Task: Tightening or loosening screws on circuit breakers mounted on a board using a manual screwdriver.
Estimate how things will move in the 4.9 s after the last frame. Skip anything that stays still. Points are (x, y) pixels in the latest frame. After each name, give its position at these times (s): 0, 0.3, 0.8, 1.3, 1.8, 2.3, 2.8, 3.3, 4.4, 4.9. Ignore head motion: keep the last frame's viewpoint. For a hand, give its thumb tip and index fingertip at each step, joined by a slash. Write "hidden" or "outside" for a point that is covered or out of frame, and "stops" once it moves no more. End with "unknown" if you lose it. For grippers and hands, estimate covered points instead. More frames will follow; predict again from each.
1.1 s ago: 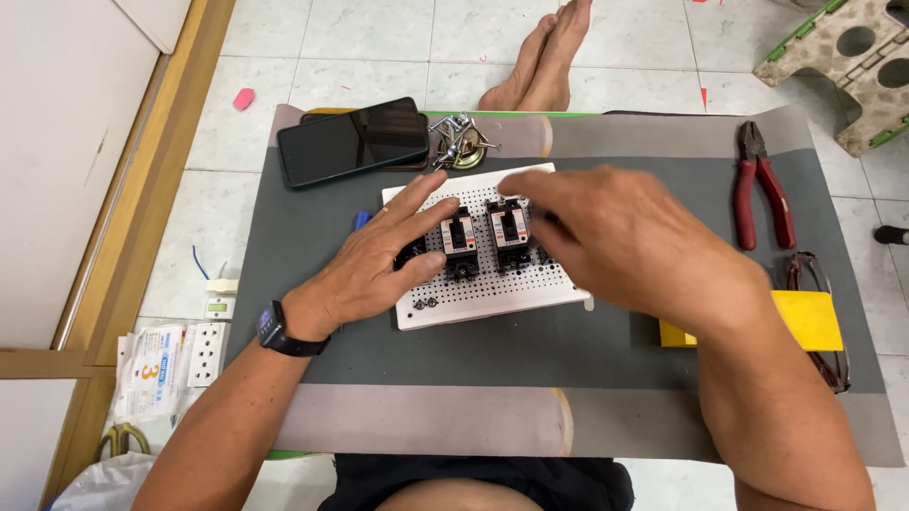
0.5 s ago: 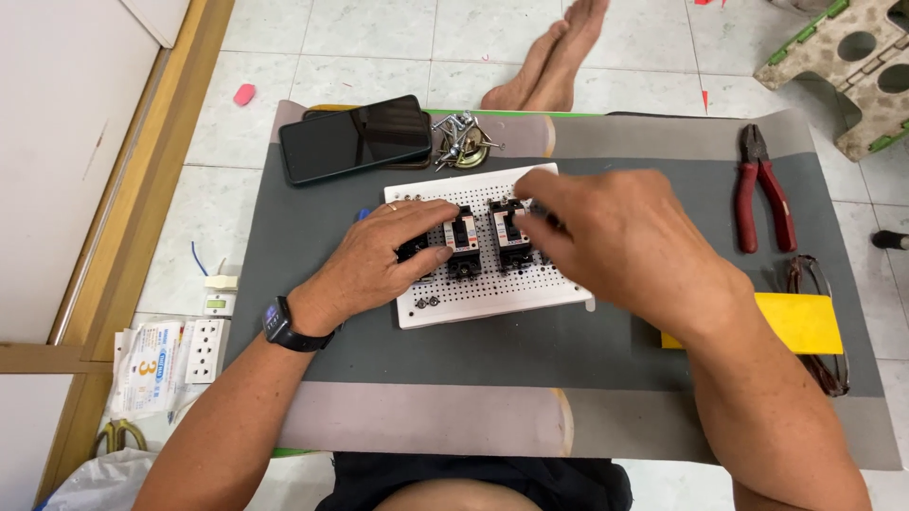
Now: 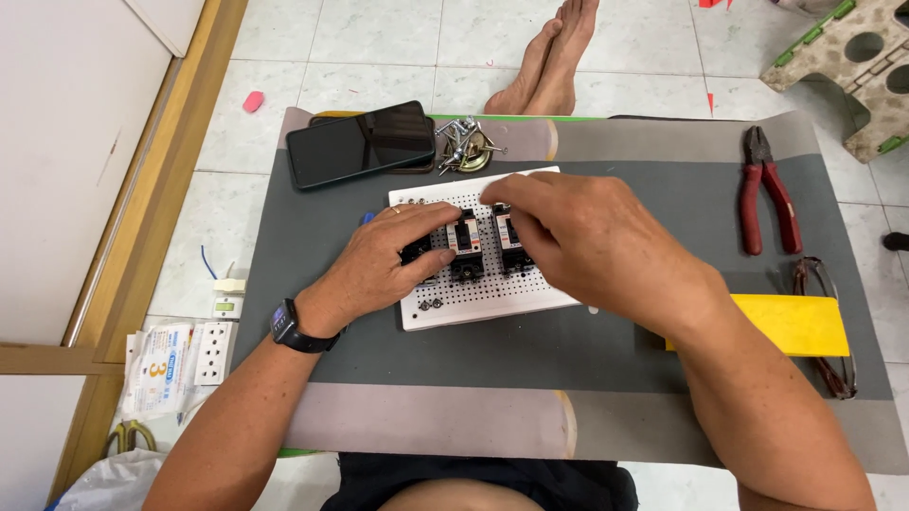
small manual screwdriver: (536, 208) (537, 207) (548, 208) (531, 207) (514, 207) (534, 200) (534, 218) (507, 212) hidden (540, 202)
right hand: (524, 218)/(504, 197) (540, 218)/(520, 191) (543, 209)/(526, 182) (545, 227)/(503, 189) (533, 225)/(505, 202) (541, 202)/(532, 180) (544, 224)/(502, 181) (521, 226)/(491, 201) (540, 230)/(494, 191) (536, 213)/(523, 191)

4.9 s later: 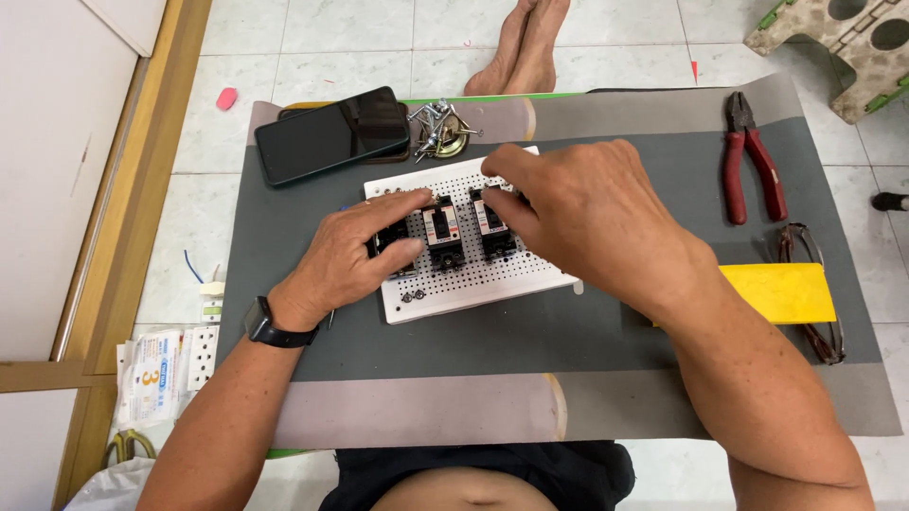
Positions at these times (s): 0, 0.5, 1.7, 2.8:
right hand: (505, 199)/(490, 177) (507, 200)/(480, 159) (509, 200)/(487, 180) (496, 200)/(480, 167)

